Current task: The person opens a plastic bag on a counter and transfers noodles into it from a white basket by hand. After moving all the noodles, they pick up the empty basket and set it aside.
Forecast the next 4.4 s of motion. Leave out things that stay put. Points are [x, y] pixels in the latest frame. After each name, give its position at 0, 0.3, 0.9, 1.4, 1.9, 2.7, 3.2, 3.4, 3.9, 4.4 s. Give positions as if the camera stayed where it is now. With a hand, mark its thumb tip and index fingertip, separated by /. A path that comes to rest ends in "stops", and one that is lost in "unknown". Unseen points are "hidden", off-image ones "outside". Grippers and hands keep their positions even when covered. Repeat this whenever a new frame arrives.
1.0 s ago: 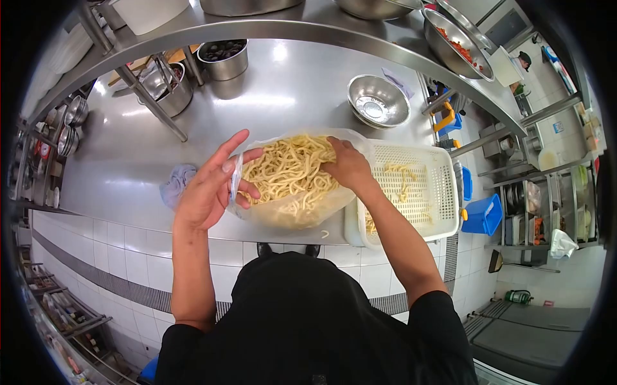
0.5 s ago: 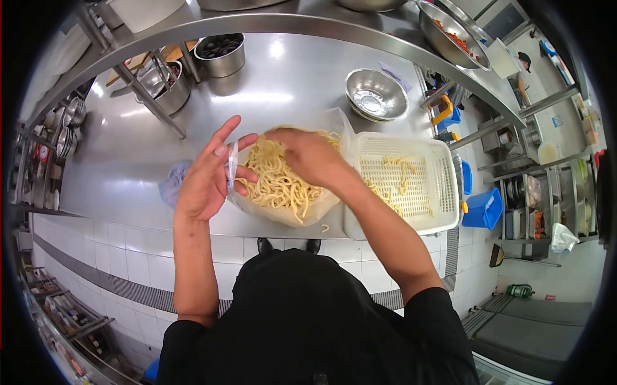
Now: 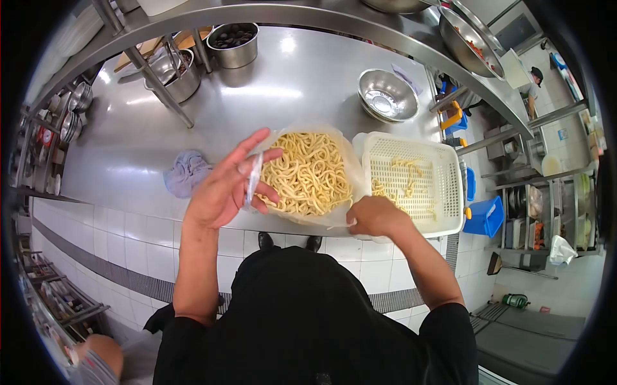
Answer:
clear plastic bag of noodles: [305, 176] [315, 172] [306, 175] [304, 175] [311, 175] [313, 175] [314, 173] [312, 174] [322, 177] [325, 180]
handful of noodles: [383, 192] [383, 192] [383, 192] [383, 192] [383, 192] [383, 192] [440, 203] [507, 192] [499, 188] hidden
left hand: [244, 158]/[261, 131] [257, 166]/[275, 125] [247, 143]/[261, 116] [228, 142]/[244, 115] [232, 138]/[247, 114] [240, 139]/[246, 118] [240, 142]/[247, 119] [246, 145]/[242, 125] [313, 160]/[294, 132] [378, 241]/[381, 231]
right hand: [353, 230]/[354, 221] [288, 193]/[282, 175] [298, 172]/[296, 155] [295, 184]/[281, 174] [357, 154]/[348, 142] [399, 217]/[404, 184] [370, 207]/[369, 193] [407, 193]/[405, 186] [499, 176]/[502, 174] [461, 246]/[463, 241]

